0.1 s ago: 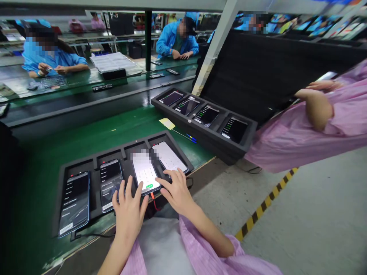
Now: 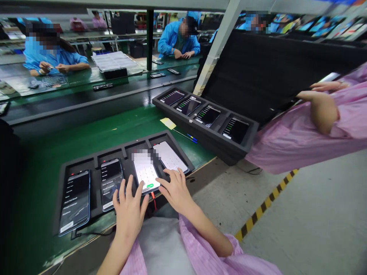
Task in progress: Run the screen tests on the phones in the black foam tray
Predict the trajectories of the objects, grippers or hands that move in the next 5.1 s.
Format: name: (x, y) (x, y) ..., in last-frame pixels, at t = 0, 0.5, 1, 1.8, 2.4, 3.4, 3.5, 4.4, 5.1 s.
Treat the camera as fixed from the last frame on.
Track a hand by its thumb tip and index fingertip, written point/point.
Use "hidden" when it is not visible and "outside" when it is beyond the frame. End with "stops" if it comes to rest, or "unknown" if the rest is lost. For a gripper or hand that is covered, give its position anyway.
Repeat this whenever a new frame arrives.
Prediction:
left hand: (144, 194)/(143, 182) (142, 190)/(140, 178) (143, 189)/(140, 178) (143, 194)/(141, 182) (143, 194)/(142, 182) (176, 179)/(172, 168) (175, 178)/(171, 166) (173, 176)/(169, 165) (174, 179)/(172, 168)
right hand: (159, 186)/(155, 180) (157, 183)/(153, 175) (155, 182)/(152, 176) (158, 184)/(153, 180) (160, 183)/(156, 177) (191, 169)/(183, 165) (189, 168)/(182, 164) (181, 168)/(175, 164) (188, 169)/(181, 164)

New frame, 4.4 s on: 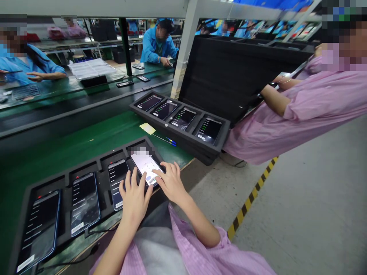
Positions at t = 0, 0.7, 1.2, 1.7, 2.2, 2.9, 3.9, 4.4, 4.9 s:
left hand: (148, 185)/(145, 174) (149, 188)/(148, 176) (148, 191)/(146, 178) outside (11, 242)/(4, 236) (31, 242)/(26, 229) (51, 250)/(37, 235) (45, 247)/(37, 234) (35, 235)/(49, 222)
right hand: (156, 176)/(152, 171) (163, 176)/(158, 171) (164, 177)/(159, 170) (163, 185)/(156, 178) (126, 188)/(125, 184) (129, 187)/(125, 184) (107, 206)/(105, 206) (105, 207)/(104, 207) (96, 191)/(95, 188)

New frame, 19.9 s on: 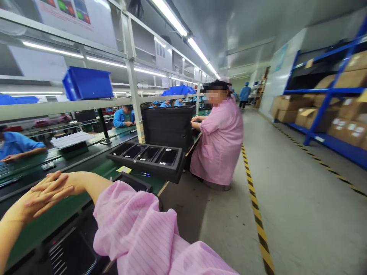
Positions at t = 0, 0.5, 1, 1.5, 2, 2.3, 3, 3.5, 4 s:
left hand: (51, 202)/(66, 190) (30, 208)/(27, 195) outside outside outside outside outside outside outside

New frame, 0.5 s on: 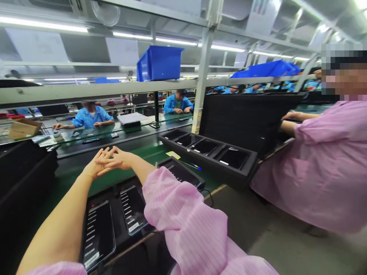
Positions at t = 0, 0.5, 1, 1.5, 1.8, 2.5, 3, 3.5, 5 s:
left hand: (114, 160)/(112, 151) (76, 184)/(69, 181) (76, 189)/(67, 188) (76, 189)/(68, 187) (77, 190)/(68, 188) (75, 189)/(68, 188) (75, 188)/(68, 188) (76, 186)/(67, 188) unknown
right hand: (115, 162)/(103, 170) (146, 161)/(148, 158) (145, 165)/(153, 158) (139, 162)/(140, 159) (107, 201)/(101, 205) (114, 203)/(106, 205) (138, 192)/(129, 195) (163, 180)/(154, 182) (197, 180)/(187, 179)

